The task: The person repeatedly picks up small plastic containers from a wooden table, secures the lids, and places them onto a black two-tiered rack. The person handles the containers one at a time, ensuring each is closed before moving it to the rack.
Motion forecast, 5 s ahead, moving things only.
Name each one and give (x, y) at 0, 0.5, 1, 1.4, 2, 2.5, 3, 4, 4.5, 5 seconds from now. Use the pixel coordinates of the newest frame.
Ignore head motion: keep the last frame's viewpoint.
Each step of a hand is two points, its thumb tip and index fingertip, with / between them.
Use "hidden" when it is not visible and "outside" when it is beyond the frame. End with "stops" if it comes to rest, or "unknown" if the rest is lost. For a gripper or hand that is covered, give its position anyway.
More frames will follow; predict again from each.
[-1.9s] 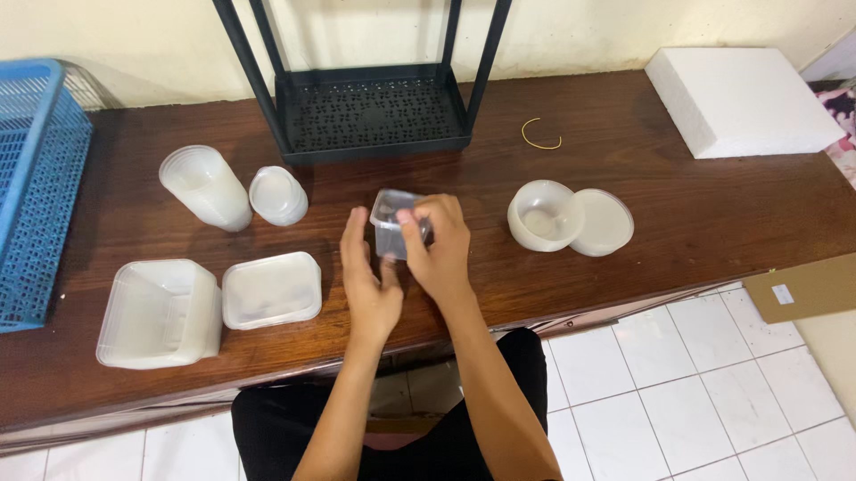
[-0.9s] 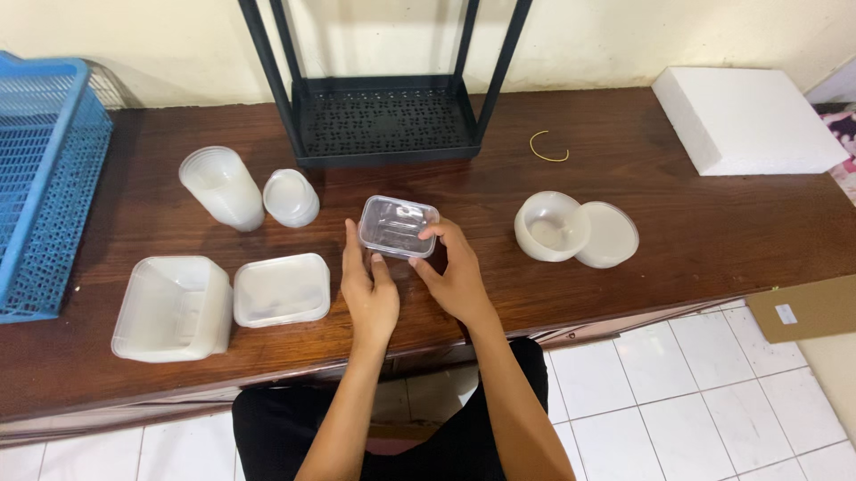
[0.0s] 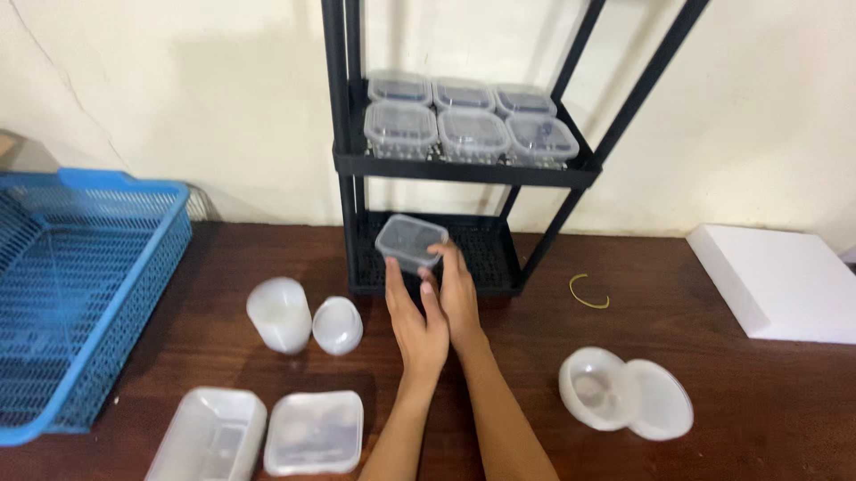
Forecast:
clear rectangular plastic container with lid: (411, 244) (397, 247) (397, 242) (394, 232) (393, 225) (388, 225) stops
clear rectangular plastic container: (205, 437) (205, 437) (205, 437) (205, 437) (205, 437) (205, 437) (205, 437) (205, 437) (205, 437) (227, 432)
left hand: (426, 284)/(390, 260) (424, 282)/(386, 262) (425, 282)/(381, 264) (421, 282)/(387, 265) (419, 285)/(391, 261) (427, 284)/(396, 263) (432, 283)/(395, 262) (470, 410)/(428, 373) outside/(323, 456) outside
right hand: (428, 269)/(434, 247) (411, 274)/(419, 246) (418, 270)/(415, 248) (416, 270)/(411, 247) (405, 266)/(409, 232) (398, 280)/(405, 236) (404, 269)/(403, 232) (422, 401)/(432, 367) (344, 472)/(355, 408) outside/(277, 424)

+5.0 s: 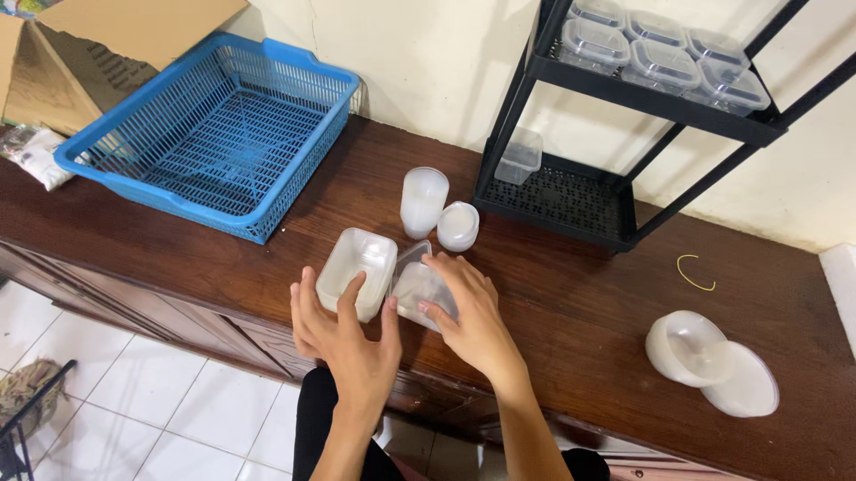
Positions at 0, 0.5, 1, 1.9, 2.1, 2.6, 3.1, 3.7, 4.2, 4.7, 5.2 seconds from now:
clear rectangular plastic container: (356, 273) (358, 273) (352, 266) (429, 258) (499, 313) (509, 340) (499, 331) (497, 343) stops
clear rectangular plastic lid: (421, 282) (424, 280) (424, 278) (503, 277) (565, 328) (569, 371) (572, 368) (577, 377) (547, 351) (534, 347) (528, 343)
left hand: (392, 303)/(359, 278) (382, 295)/(372, 293) (383, 291)/(374, 288) (465, 317)/(459, 308) (543, 367)/(536, 355) (556, 394)/(526, 328) (520, 363)/(513, 302) (505, 366)/(510, 301) (532, 372)/(525, 310) (526, 369)/(517, 305) (519, 369)/(496, 294)
right hand: (420, 305)/(429, 258) (426, 290)/(425, 268) (432, 288)/(431, 263) (526, 317)/(533, 289) (589, 369)/(600, 340) (560, 410)/(606, 373) (575, 403)/(599, 379) (583, 407)/(633, 354) (523, 369)/(552, 334) (529, 366)/(532, 337) (521, 359)/(525, 332)

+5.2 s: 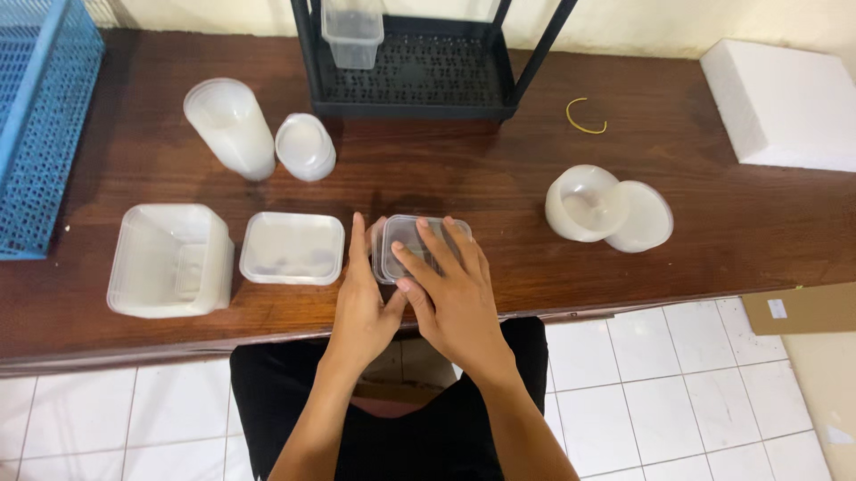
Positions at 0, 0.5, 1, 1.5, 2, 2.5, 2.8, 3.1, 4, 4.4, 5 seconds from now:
clear rectangular plastic container: (412, 253) (412, 252) (415, 253) (415, 249) (420, 184) (416, 186) (417, 186) (417, 188) (421, 207) (423, 213) (420, 215)
clear rectangular plastic lid: (424, 249) (418, 248) (415, 250) (415, 246) (420, 180) (416, 183) (418, 184) (417, 185) (421, 209) (424, 221) (420, 231)
left hand: (410, 285)/(354, 215) (405, 283)/(366, 216) (418, 287)/(364, 215) (420, 286)/(369, 210) (390, 186)/(393, 166) (385, 196)/(388, 174) (407, 210)/(390, 177) (405, 208)/(390, 178) (366, 193)/(389, 192) (376, 194)/(386, 199) (412, 210)/(397, 184)
right hand: (400, 281)/(398, 249) (393, 281)/(389, 248) (458, 251)/(477, 203) (438, 275)/(447, 218) (448, 192)/(451, 158) (456, 190)/(451, 154) (436, 208)/(453, 154) (454, 195)/(452, 157) (471, 188)/(449, 179) (468, 191)/(448, 188) (439, 215)/(448, 207)

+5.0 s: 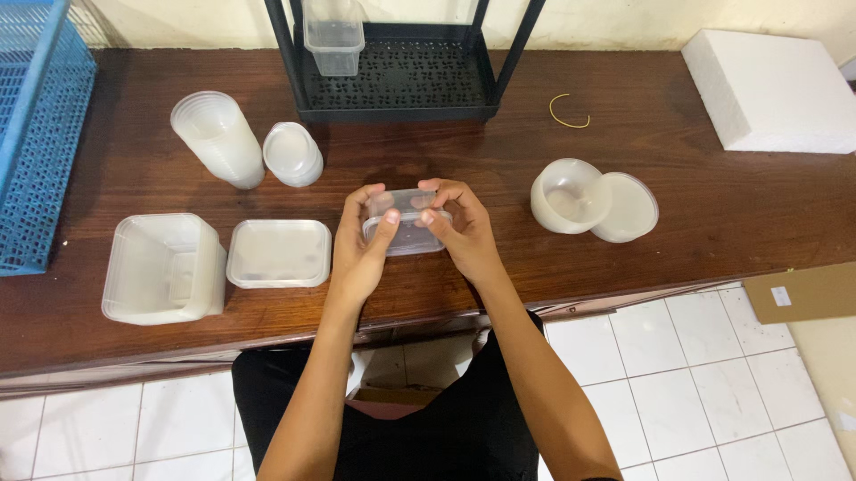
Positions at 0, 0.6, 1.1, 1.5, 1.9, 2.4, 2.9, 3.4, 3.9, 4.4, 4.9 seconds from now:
clear rectangular plastic container: (405, 216) (411, 218) (407, 218) (422, 198) (410, 188) (407, 193) (402, 189) (400, 192) (400, 185) (404, 139) (383, 45)
clear rectangular plastic lid: (407, 232) (412, 228) (407, 220) (422, 196) (410, 185) (407, 189) (402, 186) (400, 190) (400, 181) (404, 135) (383, 38)
left hand: (397, 212)/(382, 187) (373, 205)/(382, 187) (365, 202)/(384, 192) (384, 209)/(390, 191) (386, 211)/(381, 190) (381, 205)/(379, 187) (374, 205)/(341, 179) (379, 205)/(361, 184) (391, 210)/(374, 191) (416, 176)/(378, 133) (404, 41)/(351, 5)
right hand: (425, 216)/(432, 208) (451, 191)/(425, 195) (436, 206)/(423, 178) (449, 189)/(441, 160) (424, 212)/(438, 162) (403, 229)/(432, 172) (405, 230)/(436, 175) (396, 234)/(434, 201) (411, 223)/(430, 193) (418, 170)/(440, 133) (397, 54)/(416, 11)

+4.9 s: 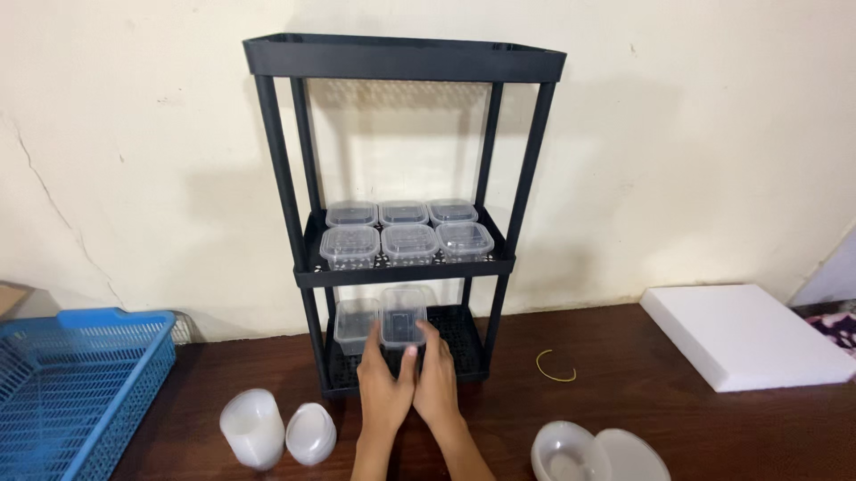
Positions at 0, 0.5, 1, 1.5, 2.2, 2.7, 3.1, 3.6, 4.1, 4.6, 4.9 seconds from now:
left hand: (412, 341)/(374, 318) (416, 348)/(382, 333) (412, 351)/(381, 336) (411, 350)/(376, 336) (409, 351)/(379, 338) (411, 350)/(380, 338) (411, 351)/(380, 338) (418, 390)/(406, 376) outside outside outside
right hand: (408, 346)/(421, 317) (412, 352)/(431, 324) (418, 354)/(425, 328) (420, 353)/(429, 326) (417, 355)/(422, 324) (416, 354)/(421, 323) (413, 353)/(420, 324) (424, 386)/(427, 366) outside outside outside

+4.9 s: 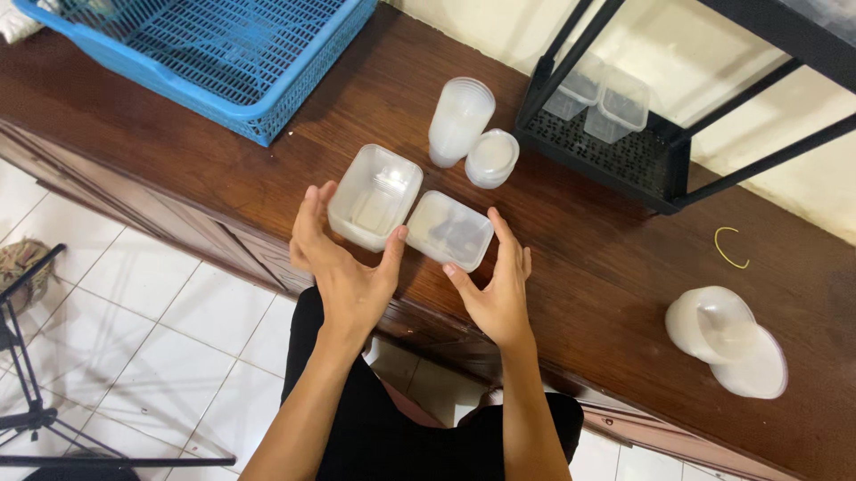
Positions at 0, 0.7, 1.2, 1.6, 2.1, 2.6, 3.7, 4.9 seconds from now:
clear rectangular plastic container: (374, 195) (379, 183) (384, 168) (385, 167) (399, 158) (577, 284) (556, 287) (556, 288)
clear rectangular plastic lid: (449, 230) (455, 232) (457, 231) (454, 231) (496, 225) (623, 311) (614, 315) (623, 322)
left hand: (402, 230)/(309, 186) (405, 220)/(328, 180) (411, 209)/(333, 173) (411, 213)/(334, 169) (430, 215)/(350, 177) (573, 320)/(563, 252) (548, 321)/(558, 249) (544, 319)/(557, 250)
right hand: (446, 266)/(494, 211) (458, 267)/(498, 212) (463, 265)/(502, 214) (459, 260)/(492, 209) (490, 258)/(537, 216) (609, 342)/(662, 301) (600, 344)/(629, 312) (605, 351)/(656, 312)

